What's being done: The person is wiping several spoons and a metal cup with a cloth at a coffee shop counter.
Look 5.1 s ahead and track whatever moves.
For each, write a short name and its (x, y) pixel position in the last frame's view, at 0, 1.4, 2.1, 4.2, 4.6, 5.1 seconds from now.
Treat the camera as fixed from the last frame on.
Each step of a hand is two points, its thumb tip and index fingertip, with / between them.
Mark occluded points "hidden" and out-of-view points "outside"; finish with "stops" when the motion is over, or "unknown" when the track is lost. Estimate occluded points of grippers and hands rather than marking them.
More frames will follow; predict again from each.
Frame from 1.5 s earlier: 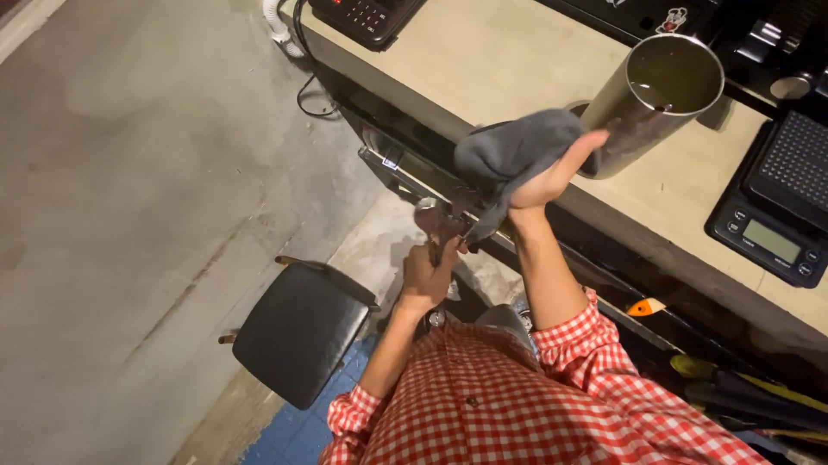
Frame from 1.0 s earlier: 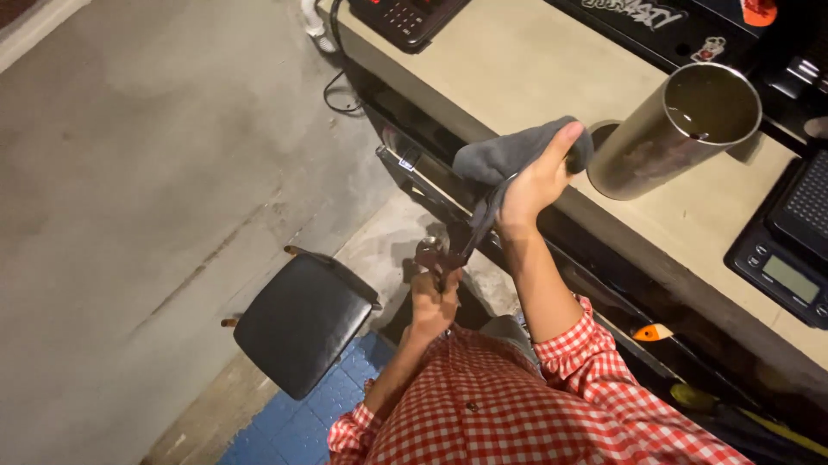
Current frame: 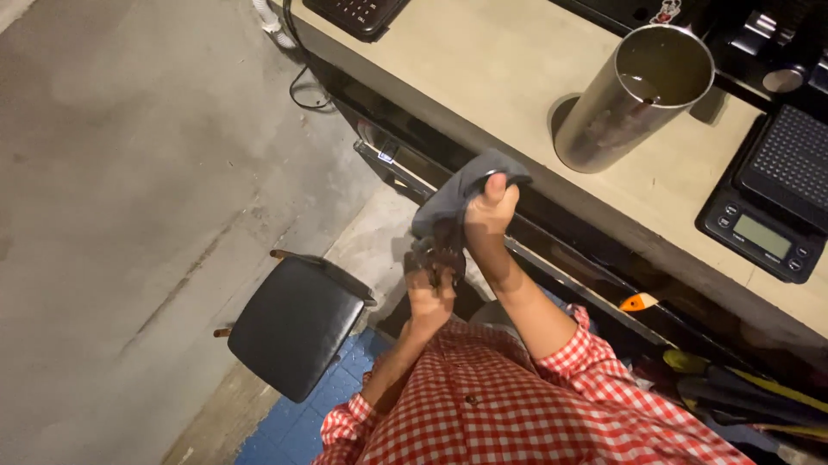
grey and yellow cloth: (459, 200) (524, 251) (496, 280) outside (770, 132) (721, 113)
large metal spoon: hidden (606, 187) (421, 205) (744, 108) (732, 74) (734, 69)
metal tongs: hidden (446, 265) (403, 227) (449, 231) (403, 221) (378, 216)
long bar spoon: hidden (432, 256) (374, 242) (428, 215) (377, 243) (355, 237)
left hand: (446, 256)/(446, 287) (510, 279)/(495, 269) (460, 232)/(453, 241) (492, 222)/(499, 239) (430, 236)/(442, 253) (398, 226)/(418, 242)
right hand: (500, 179)/(488, 188) (524, 241)/(518, 248) (470, 278)/(470, 285) (824, 219)/outside (800, 70)/outside outside

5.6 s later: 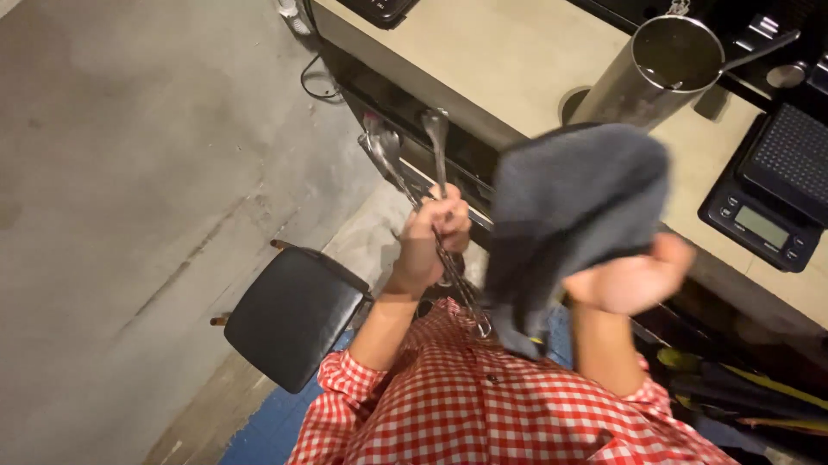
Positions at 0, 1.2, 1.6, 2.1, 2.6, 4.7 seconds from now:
grey and yellow cloth: (569, 213) (594, 176) (581, 189) (511, 206) (531, 214) (547, 220)
metal tongs: (437, 181) (510, 215) (483, 214) (454, 226) (483, 246) (503, 225)
long bar spoon: (408, 187) (465, 254) (430, 263) (426, 273) (421, 283) (438, 276)
left hand: (456, 199)/(453, 208) (482, 265)/(476, 290) (452, 270)/(453, 282) (434, 287)/(433, 290) (468, 314)/(446, 312) (487, 266)/(472, 283)
right hand: (580, 219)/(566, 217) (678, 136)/(634, 156) (602, 164)/(590, 167) (530, 220)/(533, 215) (533, 195)/(528, 198) (523, 228)/(530, 215)

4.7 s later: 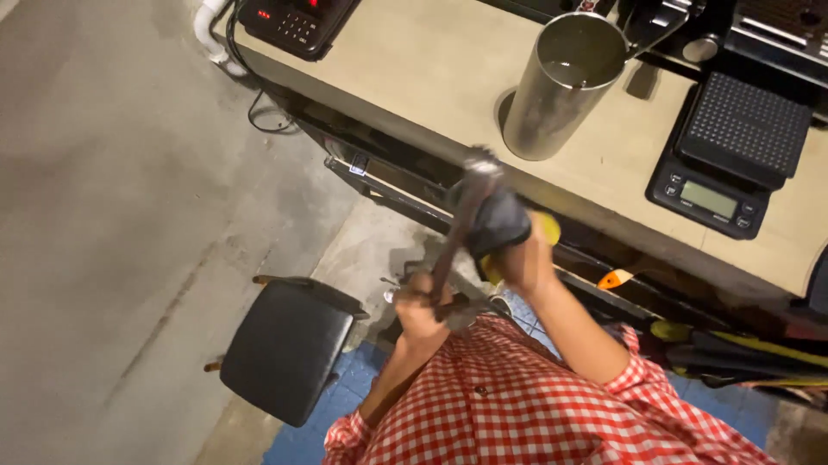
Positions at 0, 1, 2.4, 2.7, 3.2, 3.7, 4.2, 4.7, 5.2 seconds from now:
grey and yellow cloth: (498, 222) (539, 265) (550, 297) (542, 298) (495, 285) (477, 238) (494, 255) (583, 198) (558, 293)
metal tongs: (459, 232) (509, 216) (520, 213) (522, 215) (479, 267) (483, 204) (516, 208) (425, 276) (476, 211)
long bar spoon: (404, 294) (477, 256) (468, 277) (463, 287) (408, 273) (432, 326) (451, 320) (392, 332) hidden
left hand: (450, 276)/(440, 295) (533, 242)/(516, 253) (491, 264)/(507, 276) (514, 266)/(506, 268) (437, 264)/(456, 268) (468, 292)/(441, 244) (483, 298)/(464, 259) (425, 327)/(438, 317) (515, 256)/(504, 242)
right hand: (474, 235)/(482, 219) (523, 272)/(519, 274) (569, 292)/(542, 286) (528, 290)/(537, 286) (487, 273)/(500, 274) (481, 263)/(471, 258) (511, 257)/(502, 254) (619, 158)/(595, 147) (533, 259)/(522, 232)

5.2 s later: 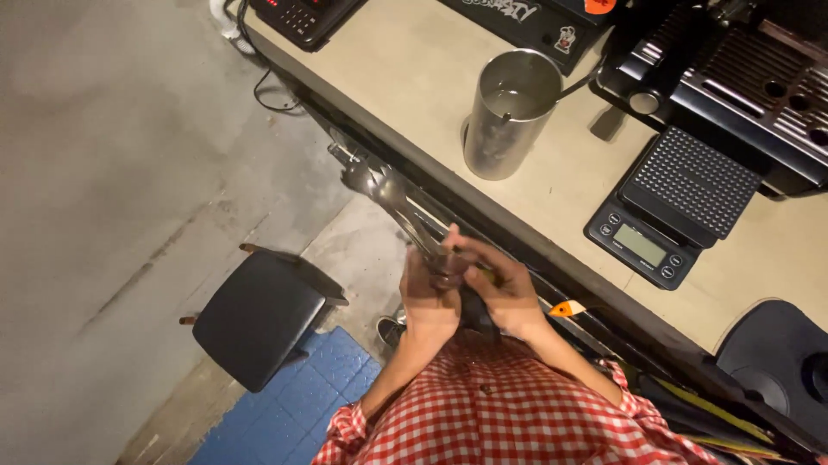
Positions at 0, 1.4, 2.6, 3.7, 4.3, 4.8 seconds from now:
grey and yellow cloth: (476, 310) (560, 172) (490, 231) (494, 231) (488, 228) (469, 259)
metal tongs: (408, 220) (507, 70) stops
long bar spoon: hidden (365, 240) (452, 260) (451, 293) (450, 273) (499, 199)
slim metal spoon: hidden hidden hidden (422, 332) (436, 319) (422, 283)
left hand: (452, 269)/(445, 254) (395, 239)/(399, 240) (465, 276)/(459, 285) (434, 316)/(438, 329) (441, 304)/(445, 317) (455, 295)/(458, 307)
right hand: (460, 275)/(457, 247) (560, 74)/(583, 81) (503, 210)/(514, 186) (501, 219)/(508, 180) (499, 214)/(477, 200) (510, 238)/(494, 224)

